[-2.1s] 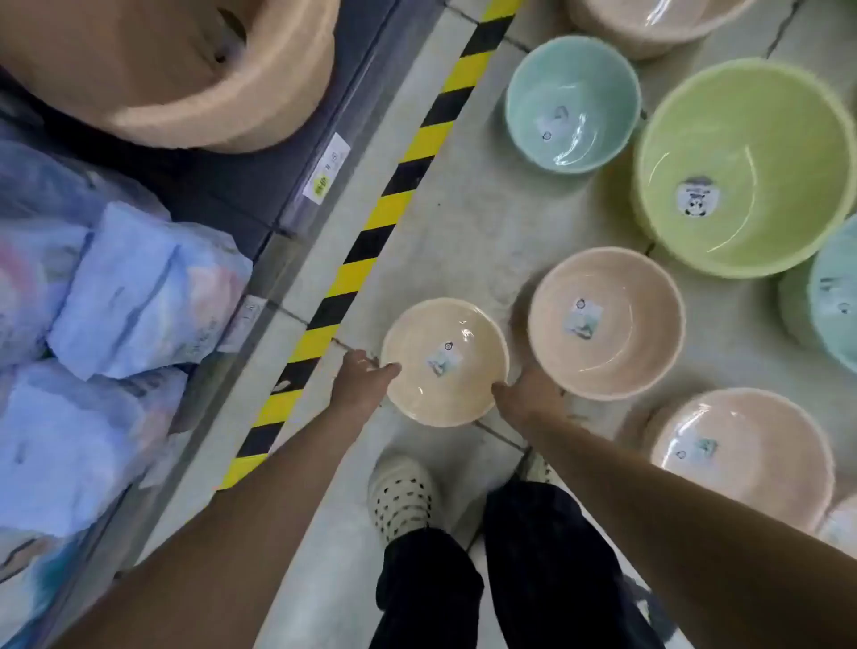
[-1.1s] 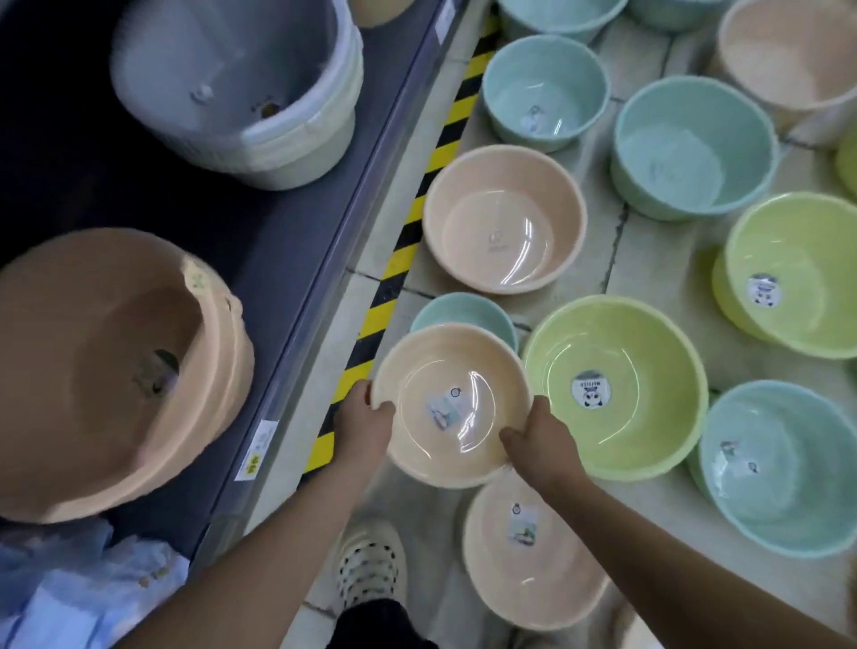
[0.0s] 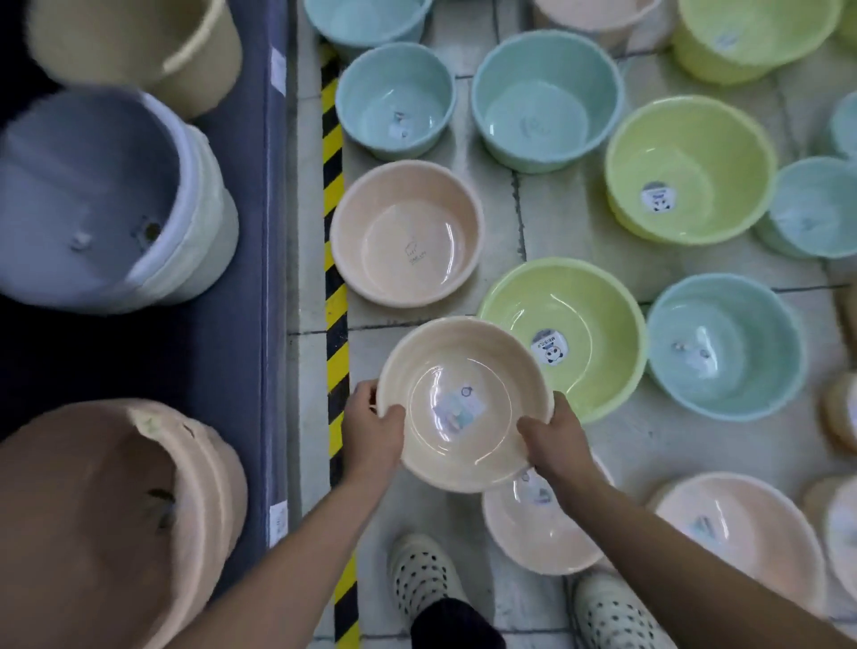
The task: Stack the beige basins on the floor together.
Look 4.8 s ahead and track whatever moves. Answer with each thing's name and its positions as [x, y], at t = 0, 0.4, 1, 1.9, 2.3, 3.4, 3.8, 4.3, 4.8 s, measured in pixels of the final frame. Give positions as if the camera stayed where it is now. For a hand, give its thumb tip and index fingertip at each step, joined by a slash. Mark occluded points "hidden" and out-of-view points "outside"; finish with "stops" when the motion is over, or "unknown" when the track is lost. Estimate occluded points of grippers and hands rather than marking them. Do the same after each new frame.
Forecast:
small beige basin: [463, 403] outside hidden hidden hidden [845, 198] [837, 204] outside outside
left hand: [397, 410]/[396, 389] [827, 546]/[797, 386] unknown
right hand: [526, 425]/[526, 405] outside unknown

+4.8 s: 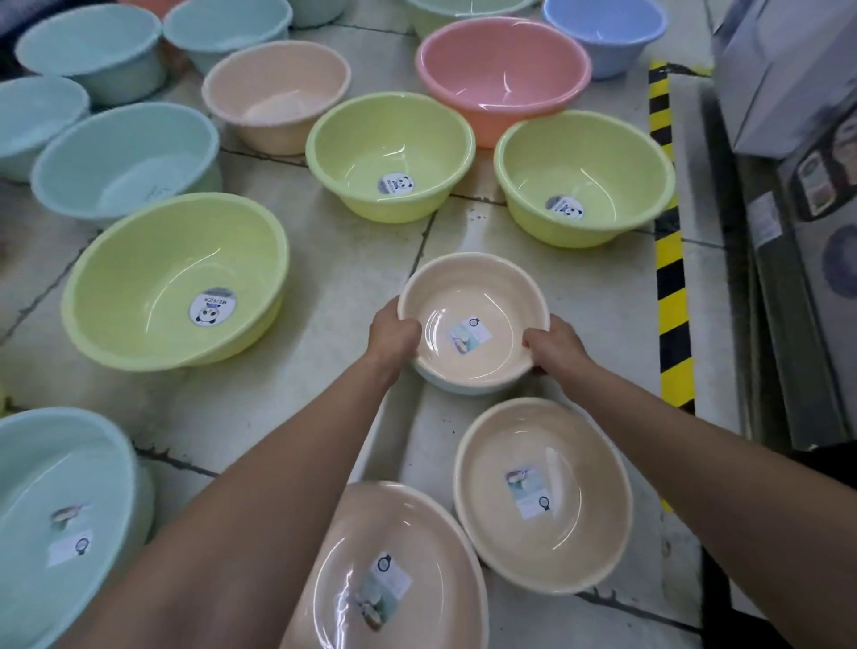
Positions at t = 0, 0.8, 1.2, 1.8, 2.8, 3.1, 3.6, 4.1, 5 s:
small beige basin: [473, 320] [565, 430] [558, 497] [381, 403] outside outside outside outside [421, 305]
left hand: [412, 334]/[427, 308] [472, 411]/[479, 413] [471, 473]/[486, 462] [299, 412]/[315, 385] outside outside outside outside [367, 342]/[378, 328]
right hand: [529, 337]/[524, 324] [637, 456]/[631, 436] [623, 526]/[619, 507] [486, 396]/[483, 356] outside outside outside outside [488, 323]/[481, 299]

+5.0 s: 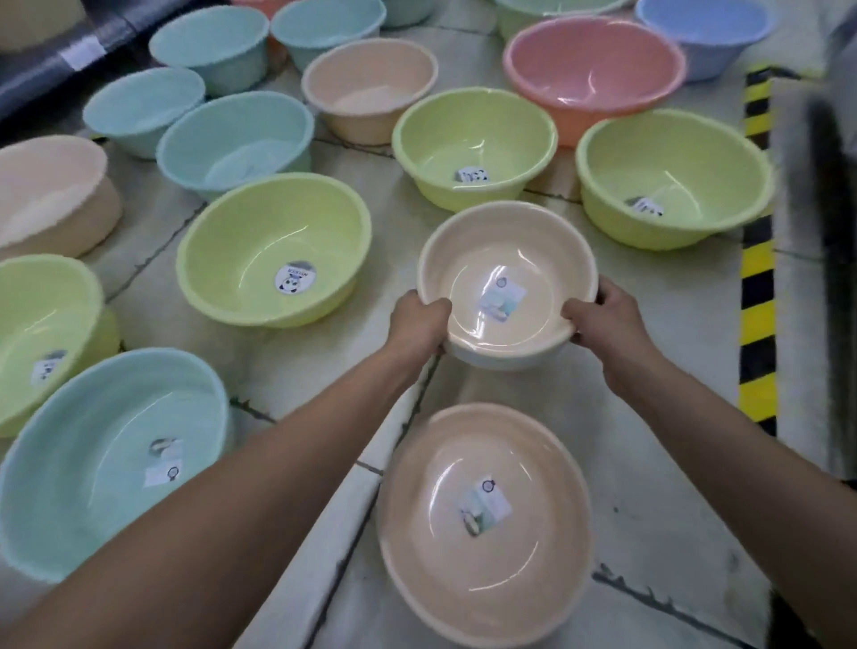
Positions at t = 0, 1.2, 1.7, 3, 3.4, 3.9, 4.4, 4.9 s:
small beige basin: [508, 280] [523, 304] stops
medium beige basin: [483, 523] [401, 519] outside outside outside outside outside outside
left hand: [444, 315]/[455, 304] [294, 553]/[306, 501] outside outside outside outside outside outside
right hand: [565, 309]/[560, 284] [487, 519]/[461, 471] outside outside outside outside outside outside

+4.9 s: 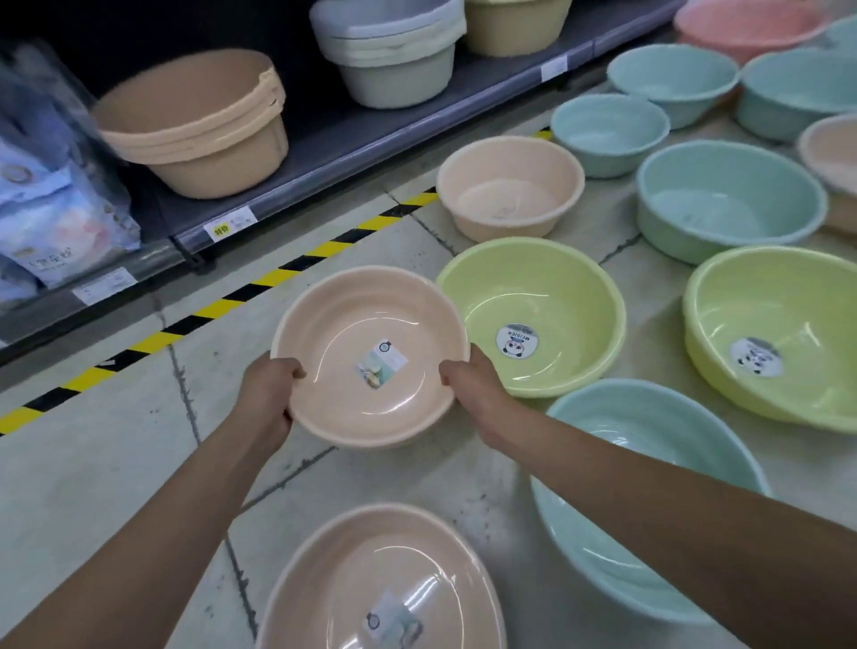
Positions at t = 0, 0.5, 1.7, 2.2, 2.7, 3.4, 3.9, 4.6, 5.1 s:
medium beige basin: [370, 355] [662, 174] outside outside outside stops
large beige basin: [382, 589] [382, 589] [382, 589] [382, 589] [382, 589] [383, 631] [563, 507] [648, 498] [727, 519]
left hand: [301, 377]/[306, 356] [507, 100]/[526, 83] outside outside [481, 545]/[486, 541] [290, 612]/[295, 592] [432, 437]/[426, 455] [562, 432]/[550, 430] [616, 428]/[604, 428]
right hand: [446, 380]/[438, 355] outside outside outside outside outside [733, 585]/[731, 572] [762, 540]/[770, 562] outside

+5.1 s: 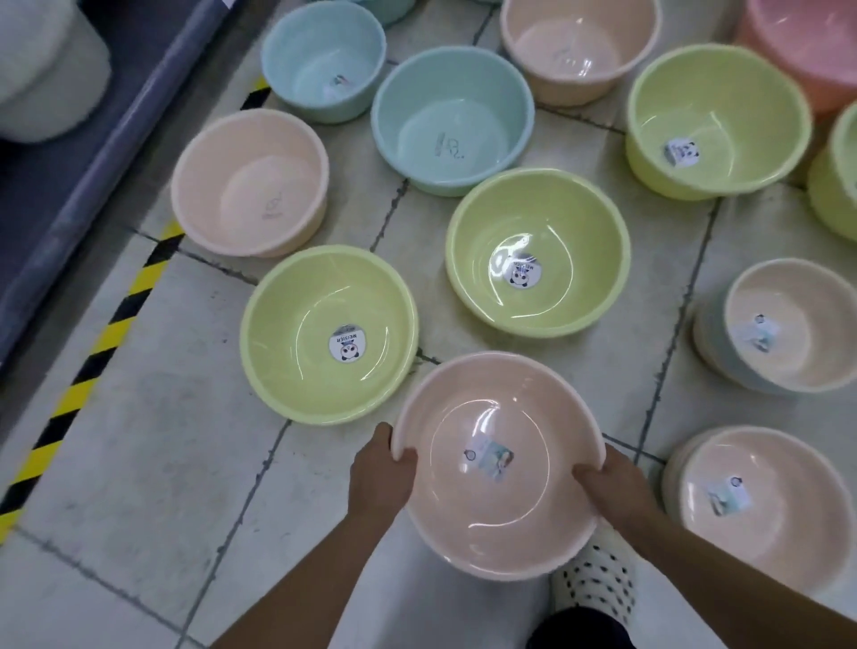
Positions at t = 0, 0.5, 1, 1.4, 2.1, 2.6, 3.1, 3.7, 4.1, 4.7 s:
large beige basin: [498, 463] hidden hidden hidden hidden outside [301, 21] [312, 43] outside outside
left hand: [409, 448]/[402, 451] [636, 132]/[649, 60] unknown
right hand: [582, 473]/[579, 458] outside unknown

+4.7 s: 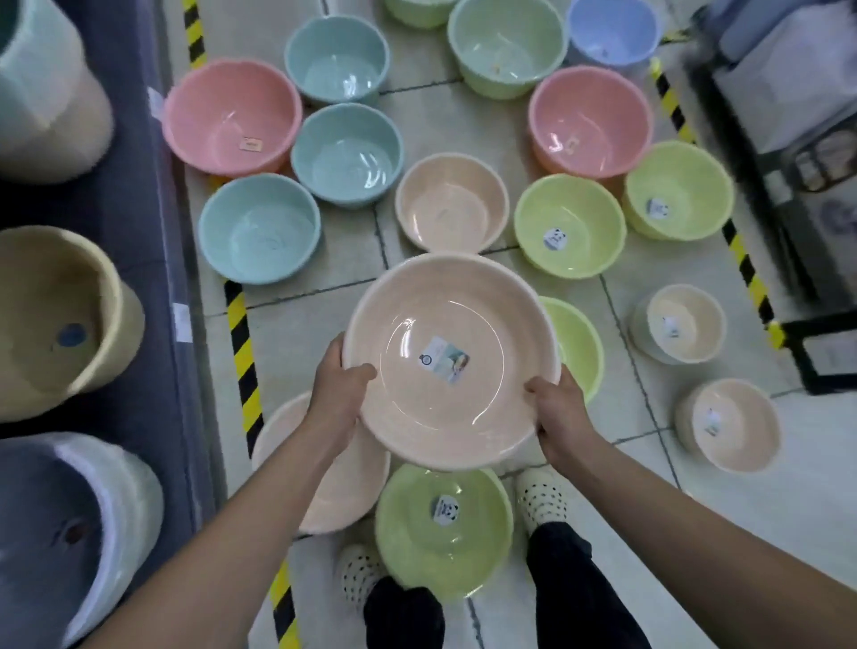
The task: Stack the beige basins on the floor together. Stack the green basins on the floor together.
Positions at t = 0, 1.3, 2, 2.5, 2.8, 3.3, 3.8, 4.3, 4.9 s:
large beige basin: [451, 360] [640, 468] [639, 456] [639, 456] [639, 456] [639, 456] [639, 456] [639, 456] hidden
lime green panda basin: [443, 527] [443, 527] [443, 527] [438, 485] [453, 450] [537, 322] [536, 341] [546, 315] [554, 235]
left hand: [372, 373]/[366, 334] [598, 457]/[601, 439] [457, 479]/[446, 472] [410, 570]/[397, 547] [418, 526]/[411, 499] [483, 367]/[484, 347] [501, 354]/[495, 328] [543, 306]/[544, 294] [540, 206]/[543, 199]
right hand: [530, 390]/[528, 362] [681, 501]/[683, 487] [517, 474]/[512, 454] [494, 502]/[488, 475] [521, 475]/[511, 452] [594, 382]/[599, 360] [593, 376]/[595, 357] [650, 338]/[641, 323] [632, 236]/[631, 224]

